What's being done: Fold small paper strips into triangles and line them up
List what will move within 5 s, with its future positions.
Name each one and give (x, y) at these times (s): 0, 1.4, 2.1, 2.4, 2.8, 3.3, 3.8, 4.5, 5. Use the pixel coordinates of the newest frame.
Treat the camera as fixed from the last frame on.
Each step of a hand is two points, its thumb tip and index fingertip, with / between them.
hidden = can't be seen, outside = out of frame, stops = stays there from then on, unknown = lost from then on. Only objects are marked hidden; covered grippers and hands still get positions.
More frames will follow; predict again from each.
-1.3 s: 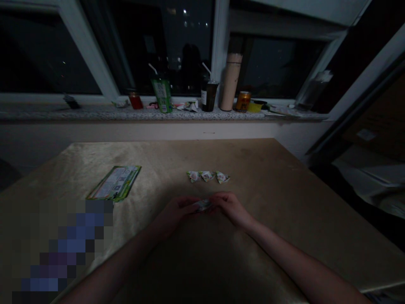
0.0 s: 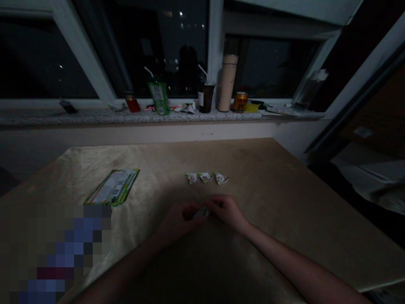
folded paper triangle: (202, 214) (202, 205) (200, 207) (198, 208) (197, 211) (201, 213) (202, 207) (199, 205) (200, 205)
left hand: (204, 219)/(206, 215) (202, 210)/(200, 215) (199, 211)/(204, 208) (198, 209)/(201, 209) (197, 207)/(198, 213) (199, 209)/(203, 214) (200, 207)/(205, 211) (200, 207)/(207, 209) (201, 209)/(205, 207)
right hand: (203, 202)/(208, 213) (205, 207)/(213, 214) (201, 209)/(201, 204) (200, 211)/(198, 212) (201, 210)/(201, 213) (204, 213)/(202, 211) (203, 208)/(201, 208) (204, 211)/(201, 202) (204, 212)/(200, 205)

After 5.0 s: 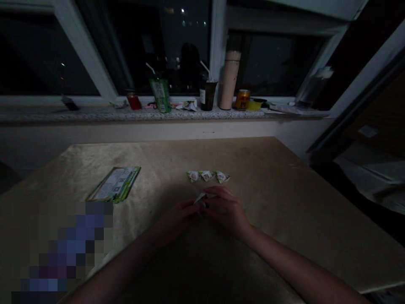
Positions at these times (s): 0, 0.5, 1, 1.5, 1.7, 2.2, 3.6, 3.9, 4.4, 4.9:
folded paper triangle: (201, 203) (201, 203) (200, 204) (200, 206) (199, 204) (201, 206) (224, 179) (234, 180) stops
left hand: (202, 207)/(206, 205) (199, 203)/(204, 206) (200, 205)/(205, 207) (200, 203)/(204, 209) (205, 216)/(205, 210) (203, 217)/(206, 210) (203, 212)/(207, 208) (203, 213)/(207, 210) (202, 213)/(207, 211) (204, 219)/(209, 214)
right hand: (205, 209)/(200, 203) (205, 209)/(199, 204) (206, 210)/(199, 207) (205, 209)/(200, 204) (206, 207)/(201, 204) (207, 205)/(204, 196) (234, 176)/(232, 177) (242, 174)/(241, 177) (241, 172)/(241, 173) (224, 193)/(220, 193)

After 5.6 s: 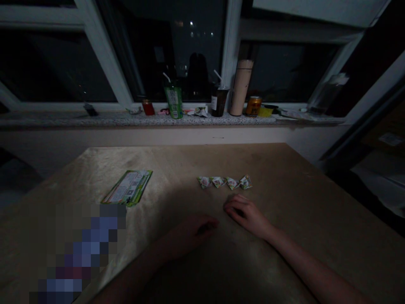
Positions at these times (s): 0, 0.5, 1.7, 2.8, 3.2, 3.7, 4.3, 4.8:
green and white printed paper slip: (128, 187) (128, 187) (130, 188) (133, 195) (165, 201) (198, 219) (211, 224) (215, 222)
left hand: (211, 233)/(219, 227) (194, 218)/(198, 218) (127, 201)/(130, 193) unknown
right hand: (228, 210)/(224, 212) (218, 221)/(213, 219) (148, 202)/(139, 187) (153, 205)/(141, 205) (182, 214)/(166, 213) (219, 241)/(203, 231) (226, 259)/(215, 238) (222, 241)/(227, 238)

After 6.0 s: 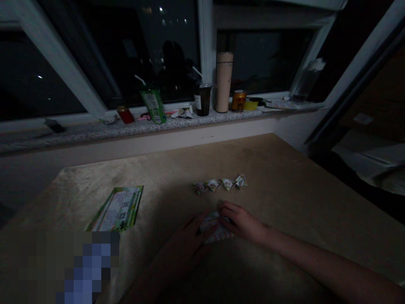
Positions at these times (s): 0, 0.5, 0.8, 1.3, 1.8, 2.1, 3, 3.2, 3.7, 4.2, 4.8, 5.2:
green and white printed paper slip: (215, 226) (219, 225) (218, 225) (218, 225) (218, 225) (218, 224) (217, 220) (218, 220) (217, 222) (214, 217) (209, 214) (210, 214)
left hand: (205, 245)/(217, 227) (213, 263)/(222, 232) (217, 277)/(221, 232) (219, 276)/(226, 235) (218, 275)/(226, 235) (220, 274)/(225, 232) (222, 278)/(225, 231) (223, 280)/(225, 232) (219, 279)/(225, 234) (214, 281)/(216, 232) (212, 276)/(208, 227) (210, 279)/(205, 230)
right hand: (220, 219)/(222, 222) (220, 215)/(222, 219) (219, 214)/(221, 218) (219, 213)/(222, 217) (219, 213)/(222, 217) (220, 212)/(222, 217) (233, 244)/(220, 235) (237, 253)/(222, 237) (234, 254)/(222, 239) (230, 247)/(220, 233) (220, 248)/(211, 230) (221, 252)/(208, 228)

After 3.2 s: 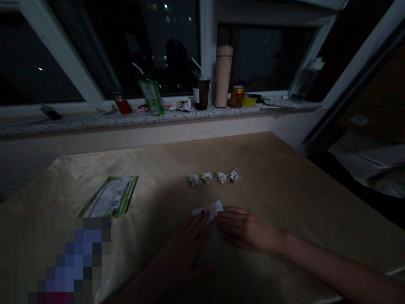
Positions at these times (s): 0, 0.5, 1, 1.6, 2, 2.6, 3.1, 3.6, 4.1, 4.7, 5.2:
green and white printed paper slip: (209, 212) (209, 213) (206, 209) (202, 206) (203, 206) (203, 207) (203, 207) (204, 207) (201, 205) (201, 207) (206, 211)
left hand: (211, 269)/(216, 223) (208, 269)/(216, 225) (202, 270)/(208, 223) (201, 266)/(200, 219) (199, 269)/(197, 222) (198, 271)/(193, 223) (193, 269)/(195, 224) (199, 270)/(195, 221) (202, 262)/(202, 220) (206, 275)/(205, 219) (200, 241)/(204, 210)
right hand: (227, 244)/(212, 228) (224, 245)/(213, 230) (220, 238)/(211, 224) (210, 238)/(202, 222) (211, 242)/(200, 219) (220, 235)/(206, 220) (225, 222)/(212, 221) (226, 224)/(216, 221) (215, 230)/(205, 221) (217, 240)/(204, 228) (220, 226)/(209, 216)

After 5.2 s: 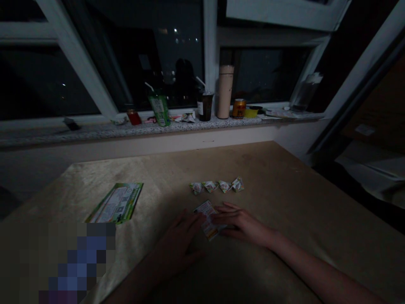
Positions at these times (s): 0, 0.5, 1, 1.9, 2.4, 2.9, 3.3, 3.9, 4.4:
left hand: (201, 252)/(206, 219) (206, 243)/(210, 231) (203, 239)/(207, 230) (196, 228)/(200, 220) (201, 241)/(207, 221) (206, 247)/(207, 220) (207, 248)/(208, 219) stops
right hand: (222, 236)/(211, 225) (218, 232)/(212, 231) (218, 232)/(212, 232) (212, 213)/(220, 220) (211, 209)/(217, 214) (214, 208)/(219, 215) stops

